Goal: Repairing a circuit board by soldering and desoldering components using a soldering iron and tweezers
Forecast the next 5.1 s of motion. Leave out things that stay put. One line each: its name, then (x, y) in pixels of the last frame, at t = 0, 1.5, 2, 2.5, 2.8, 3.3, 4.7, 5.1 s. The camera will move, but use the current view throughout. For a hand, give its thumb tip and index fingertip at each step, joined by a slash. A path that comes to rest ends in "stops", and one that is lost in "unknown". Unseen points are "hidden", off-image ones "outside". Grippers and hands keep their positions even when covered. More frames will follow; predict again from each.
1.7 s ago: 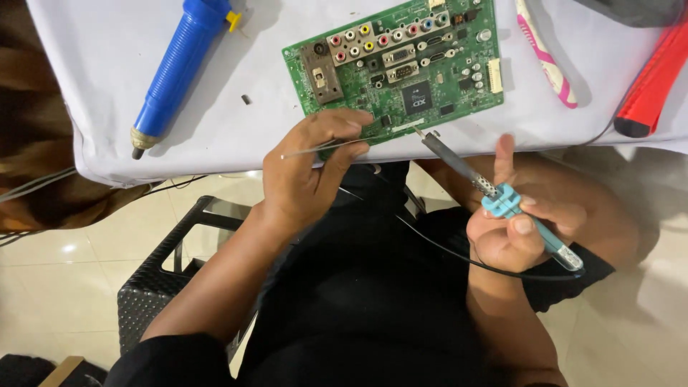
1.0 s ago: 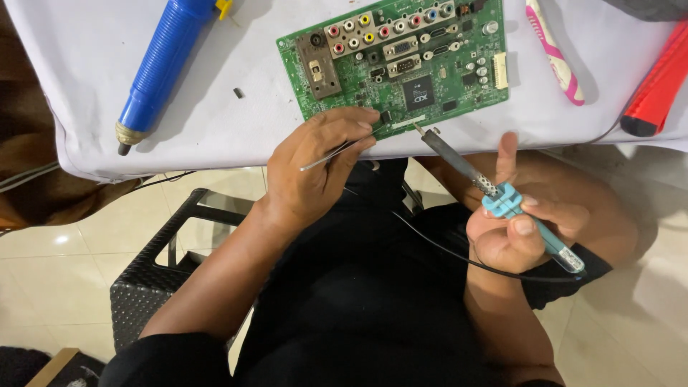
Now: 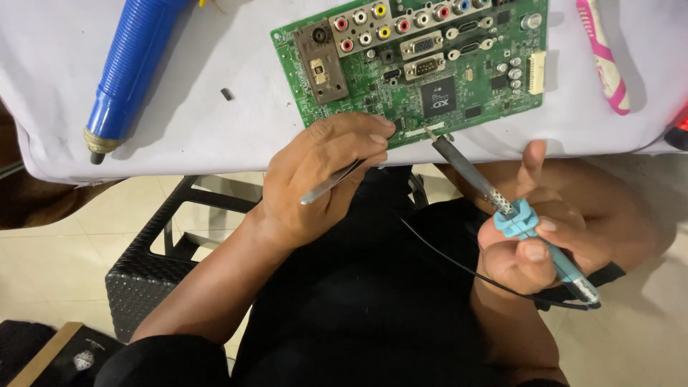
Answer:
teal-handled soldering iron: (514, 218) (498, 216) (496, 215) (496, 214) (497, 215) (495, 214) (491, 217) (491, 217)
metal tweezers: (333, 181) (349, 195) stops
left hand: (378, 156)/(378, 143) (381, 174)/(388, 141) (387, 166)/(394, 138) (389, 162)/(394, 136) (387, 162)/(395, 138) (388, 161)/(393, 138) (385, 164)/(393, 138) (378, 165)/(390, 138)
right hand: (530, 231)/(535, 237) (516, 224)/(520, 221) (517, 231)/(524, 220) (517, 234)/(519, 222) (511, 238)/(507, 240) (515, 229)/(520, 220) (509, 237)/(515, 223) (514, 234)/(518, 222)

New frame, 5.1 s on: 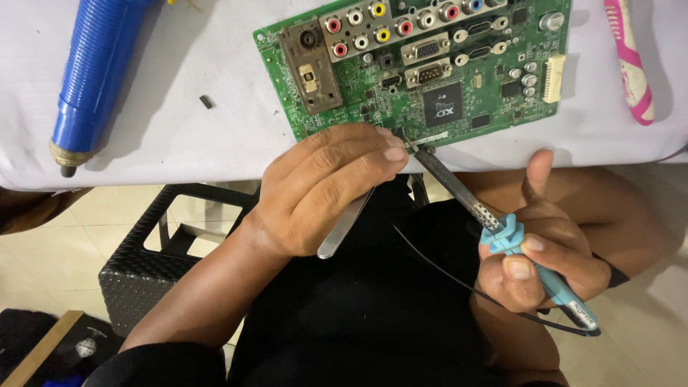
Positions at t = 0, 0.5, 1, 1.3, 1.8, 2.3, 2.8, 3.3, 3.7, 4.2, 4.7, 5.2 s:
teal-handled soldering iron: (501, 233) (501, 233) (507, 236) (507, 234) (511, 234) (524, 319) (546, 316) (544, 330) (550, 299) (530, 232) (511, 235) (512, 237)
metal tweezers: (346, 221) (346, 217) (346, 215) (347, 215) (346, 215) (337, 217) (345, 213) (288, 206) (295, 219) (309, 221) (309, 228) (309, 228)
left hand: (381, 188)/(395, 155) (379, 194)/(396, 154) (379, 197)/(396, 154) (376, 195)/(397, 153) (374, 196)/(396, 152) (370, 183)/(378, 167) (375, 187)/(381, 166) (346, 178)/(337, 169) (343, 178)/(345, 178) (356, 179)/(360, 173) (365, 181)/(368, 170) (367, 175)/(368, 166)
right hand: (526, 252)/(531, 240) (524, 249)/(531, 241) (515, 247)/(515, 260) (518, 246)/(519, 258) (510, 259)/(528, 264) (540, 347)/(555, 339) (566, 333)/(577, 329) (553, 319)/(550, 337) (549, 308)/(579, 314) (544, 241)/(547, 261) (520, 239)/(526, 249) (515, 258)/(513, 261)

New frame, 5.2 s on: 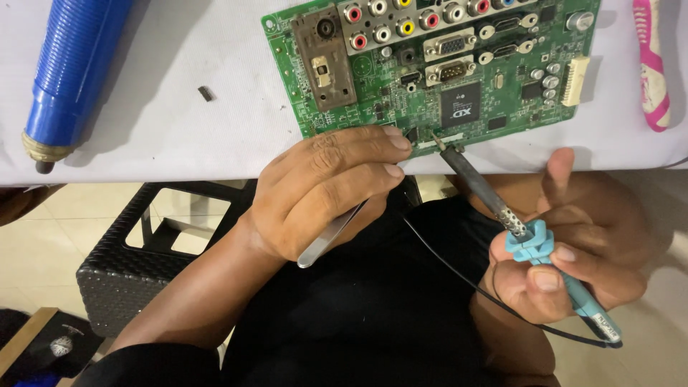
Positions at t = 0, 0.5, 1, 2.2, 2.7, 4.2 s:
teal-handled soldering iron: (528, 242) (528, 239) (526, 240) (523, 238) (515, 238) (512, 238)
right hand: (527, 262)/(532, 268) (528, 248)/(540, 263) (535, 242)/(545, 258) (526, 253)/(538, 261) (526, 248)/(532, 270) (517, 261)/(523, 267)

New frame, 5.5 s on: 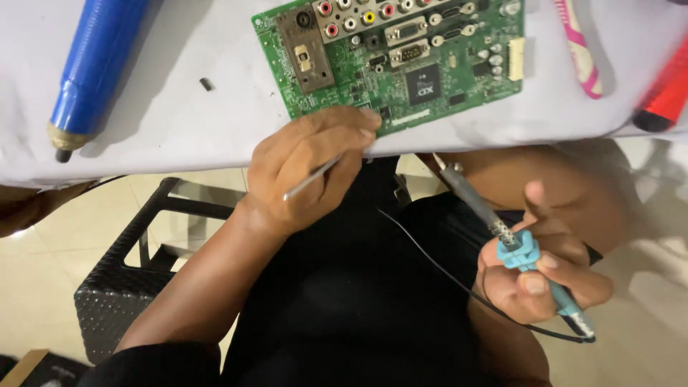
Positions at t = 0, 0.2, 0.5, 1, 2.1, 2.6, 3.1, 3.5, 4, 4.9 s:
green circuit board: (393, 51) (393, 51) (393, 51) (399, 68) (382, 70) stops
teal-handled soldering iron: (516, 249) (503, 285) (508, 332) (554, 319) (525, 295) (564, 316) (582, 335) (520, 300) (506, 250) (554, 186)
metal tweezers: (314, 177) (316, 175) (298, 154) outside hidden hidden (361, 251) (372, 271) (319, 231) (247, 190)
blue spool of solder wire: hidden hidden hidden outside hidden (24, 166) (405, 337) (401, 365) (345, 284) (281, 165)
left hand: (359, 137)/(363, 136) (359, 143)/(363, 144) (355, 147)/(346, 136) (330, 99)/(305, 32) outside (73, 117)/(97, 127) (392, 312)/(406, 263) (400, 361)/(400, 304) (375, 302)/(376, 234) (349, 168)/(293, 150)
right hand: (531, 270)/(534, 271) (524, 309)/(532, 294) (508, 335)/(512, 329) (570, 344)/(574, 341) (537, 314)/(548, 305) (579, 361)/(589, 342) (475, 345)/(544, 367) (448, 309)/(499, 345) (490, 300)/(478, 267) (572, 231)/(558, 185)

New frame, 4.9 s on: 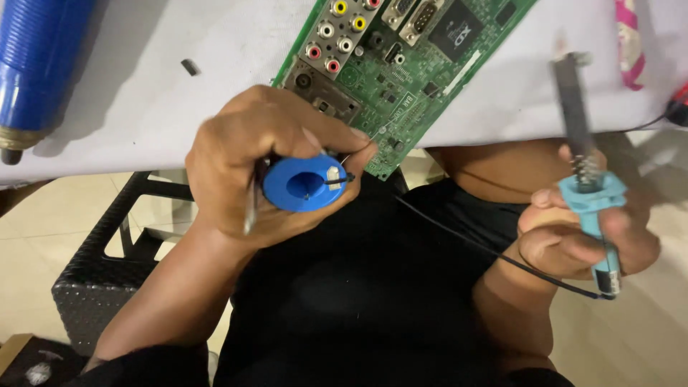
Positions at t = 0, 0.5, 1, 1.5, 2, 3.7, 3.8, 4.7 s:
teal-handled soldering iron: (590, 190) (541, 199) (535, 195) (533, 194) (532, 194) (536, 211) (531, 211) (523, 198)
metal tweezers: (253, 202) (253, 187) (253, 199) (265, 195) (267, 195) (259, 200) (261, 201) (275, 197)
blue spool of solder wire: (304, 184) (309, 165) (310, 167) (316, 166) (317, 166) (307, 170) (307, 171) (312, 171)
left hand: (370, 172)/(309, 154) (365, 178)/(322, 159) (377, 171)/(319, 161) (375, 168)/(320, 160) (375, 168)/(322, 159) (365, 161)/(312, 165) (367, 162)/(313, 164) (371, 165)/(321, 162)
right hand: (608, 241)/(594, 189) (559, 215)/(546, 152) (541, 217)/(563, 206) (546, 217)/(564, 206) (551, 217)/(557, 208) (552, 221)/(537, 168) (541, 209)/(537, 213) (550, 221)/(553, 216)

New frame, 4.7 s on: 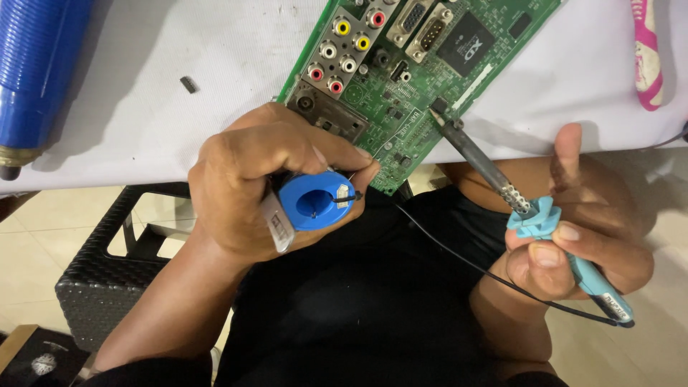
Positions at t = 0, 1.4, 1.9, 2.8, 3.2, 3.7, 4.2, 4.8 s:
teal-handled soldering iron: (532, 217) outside (674, 386) (541, 218) (536, 216) stops
metal tweezers: (276, 218) hidden (198, 204) (268, 221) (267, 230) stops
blue spool of solder wire: (315, 201) hidden (280, 228) (310, 211) stops
left hand: (375, 183)/(324, 183) (167, 121)/(199, 61) (353, 195)/(261, 205) (376, 182)/(310, 183) (378, 177)/(307, 177) (375, 179)/(301, 177) (374, 174)/(295, 173) (375, 173)/(294, 170)
right hand: (559, 243)/(563, 238) outside (639, 377)/outside (542, 247)/(552, 260) (564, 235)/(566, 222) (562, 240)/(559, 228) stops

